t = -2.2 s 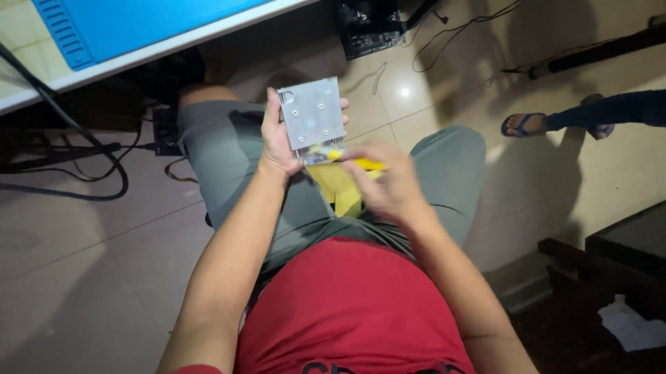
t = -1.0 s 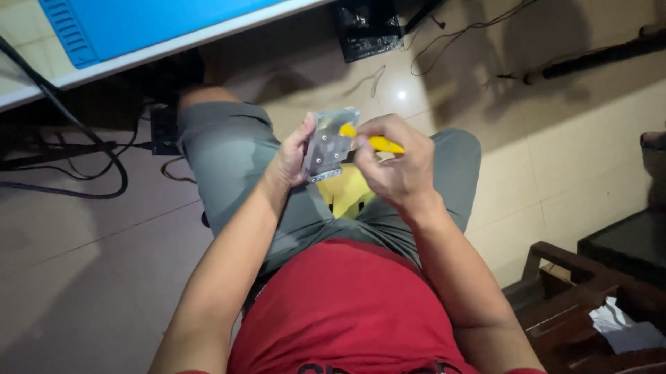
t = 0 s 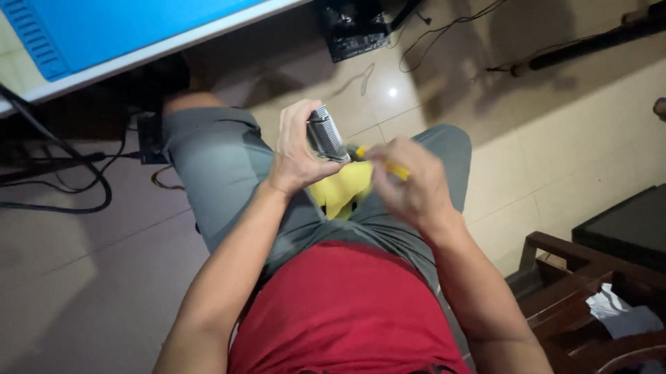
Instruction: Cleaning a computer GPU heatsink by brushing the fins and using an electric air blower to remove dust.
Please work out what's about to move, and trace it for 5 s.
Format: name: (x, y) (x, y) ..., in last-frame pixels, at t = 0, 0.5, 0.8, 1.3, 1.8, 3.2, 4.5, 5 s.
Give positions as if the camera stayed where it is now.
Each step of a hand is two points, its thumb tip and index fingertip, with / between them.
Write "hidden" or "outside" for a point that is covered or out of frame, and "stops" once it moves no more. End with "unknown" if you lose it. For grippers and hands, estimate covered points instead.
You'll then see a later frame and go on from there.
silver finned heatsink: (327, 134) (329, 138) (334, 144) (340, 148) (330, 139) (317, 151) (305, 138) (305, 139)
yellow-handled brush: (379, 161) (383, 129) (359, 140) (388, 123) (399, 118) (315, 161) (585, 229) (510, 189)
left hand: (351, 157)/(317, 103) (343, 154)/(321, 107) (353, 165)/(332, 111) (349, 167)/(336, 117) (340, 169)/(332, 113) (284, 109)/(346, 128) (255, 99)/(331, 102) (255, 101)/(331, 103)
right hand: (373, 162)/(366, 158) (384, 132)/(372, 125) (359, 144)/(348, 137) (390, 126)/(377, 119) (393, 123)/(388, 114) (316, 160)/(311, 157) (479, 175)/(491, 159) (422, 165)/(419, 156)

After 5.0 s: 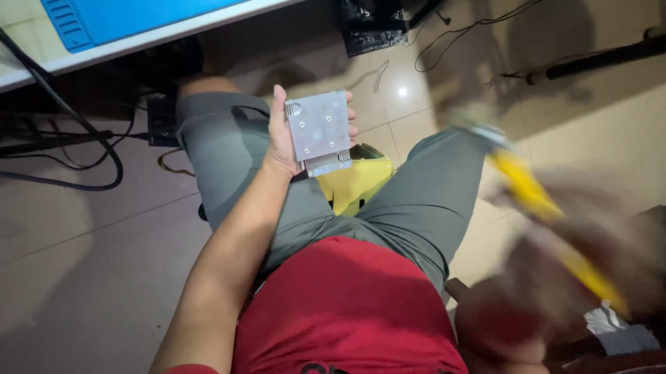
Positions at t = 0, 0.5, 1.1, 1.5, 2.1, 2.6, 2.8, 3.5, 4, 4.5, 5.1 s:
silver finned heatsink: (319, 131) (324, 137) (318, 130) (313, 123) (323, 121) (375, 146) (357, 150) (329, 112) (331, 118) (326, 119) (310, 105)
yellow-handled brush: (533, 195) (370, 113) (405, 120) (374, 131) (383, 117) (432, 106) (419, 106) (339, 150) (355, 123) (323, 170) (324, 184)
left hand: (272, 88)/(348, 96) (286, 89)/(351, 104) (270, 88)/(347, 95) (257, 87)/(331, 83) (274, 92)/(320, 84) (344, 167)/(362, 125) (350, 163)/(371, 135) (293, 92)/(345, 103) (304, 95)/(336, 103) (279, 91)/(340, 93) (266, 90)/(327, 80)
right hand: (443, 165)/(440, 156) (372, 121)/(362, 111) (402, 123)/(401, 116) (345, 157)/(360, 132) (330, 159)/(377, 111) (389, 148)/(425, 98) (374, 144)/(416, 95) (335, 160)/(328, 149) (360, 125)/(348, 123) (317, 171)/(313, 170) (313, 189)/(307, 182)

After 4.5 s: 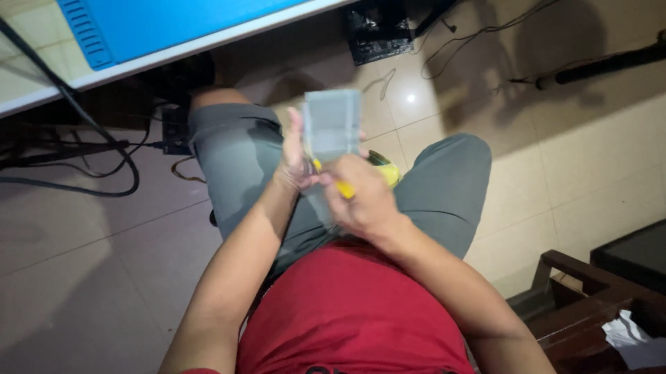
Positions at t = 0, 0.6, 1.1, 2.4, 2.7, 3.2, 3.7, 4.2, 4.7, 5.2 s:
silver finned heatsink: (332, 127) (317, 113) (313, 113) (334, 126) (338, 133) stops
yellow-handled brush: (329, 177) (329, 190) (330, 195) (355, 158) (367, 154) (346, 168) (355, 161) (371, 154) (386, 149) (382, 166)
left hand: (286, 101)/(346, 102) (274, 99)/(333, 89) (272, 98)/(328, 87) (290, 101)/(341, 101) (303, 102)/(348, 109) (308, 107)/(348, 112) (309, 104)/(349, 114) (314, 108)/(351, 112) stops
right hand: (323, 178)/(319, 177) (319, 196)/(313, 188) (325, 200)/(318, 192) (352, 162)/(342, 155) (364, 157)/(356, 151) (344, 171)/(335, 170) (353, 162)/(341, 162) (365, 155)/(353, 155) (383, 154)/(366, 145) (376, 168)/(363, 166)

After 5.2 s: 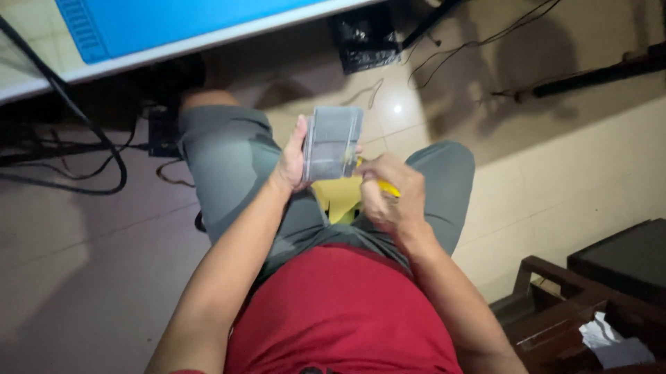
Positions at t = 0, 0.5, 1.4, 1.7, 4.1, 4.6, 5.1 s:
silver finned heatsink: (332, 143) (319, 136) (305, 125) (314, 133) hidden outside outside
yellow-handled brush: (370, 173) (356, 200) (367, 177) (377, 44) outside stops
left hand: (308, 118)/(340, 119) (280, 115)/(328, 112) (267, 109)/(319, 102) (276, 116)/(325, 110) unknown
right hand: (365, 175)/(353, 174) (346, 200)/(340, 201) (358, 172)/(351, 167) (370, 67)/(370, 25) unknown

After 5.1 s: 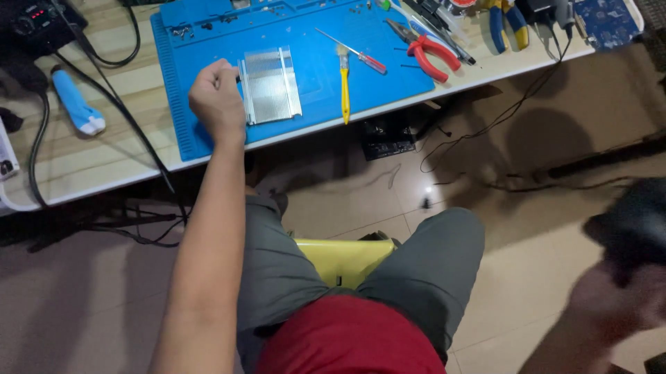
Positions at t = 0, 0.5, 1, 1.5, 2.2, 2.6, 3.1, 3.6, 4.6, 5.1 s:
black corded electric air blower: (633, 226) (404, 255) (357, 247) (393, 247) (467, 243) (500, 259) (420, 263) (391, 334) (598, 349) (557, 334)
left hand: (227, 68)/(221, 57) (373, 296)/(371, 215) (353, 261)/(343, 220) (369, 274)/(362, 235) (281, 189)/(288, 201) (239, 208)/(250, 210) (364, 261)/(372, 230) (364, 262)/(372, 262) (298, 243)/(293, 247) (258, 302)/(246, 311)
right hand: (653, 263)/outside (408, 279)/(431, 247) (407, 276)/(395, 236) (368, 267)/(428, 221) (439, 276)/(483, 225) (477, 282)/(526, 245) (426, 303)/(444, 238) outside/(393, 260) (603, 344)/(598, 295) unknown

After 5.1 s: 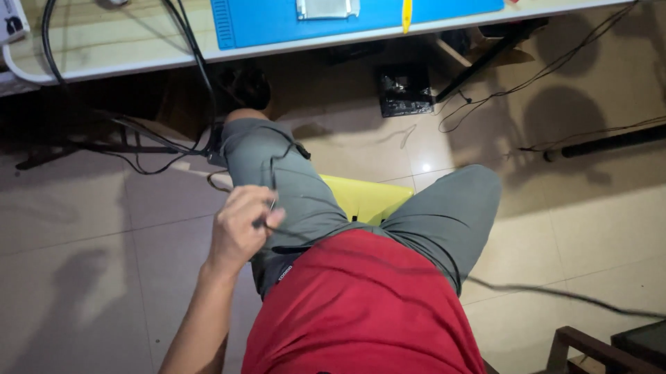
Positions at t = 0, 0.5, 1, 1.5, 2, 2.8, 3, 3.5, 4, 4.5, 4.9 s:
black corded electric air blower: (594, 261) (557, 256) (528, 252) (419, 210) (367, 222) (459, 207) (461, 208) (451, 208) (445, 210) (424, 186) (398, 180)
left hand: (287, 213)/(273, 221) (319, 182)/(319, 160) (352, 150)/(370, 151) (365, 169)/(370, 168) (305, 139)/(304, 145) (10, 123)/(35, 116) (17, 119)/(36, 113) (16, 111)/(34, 109) outside/(30, 114) (321, 196)/(312, 159) (386, 174)/(387, 165)

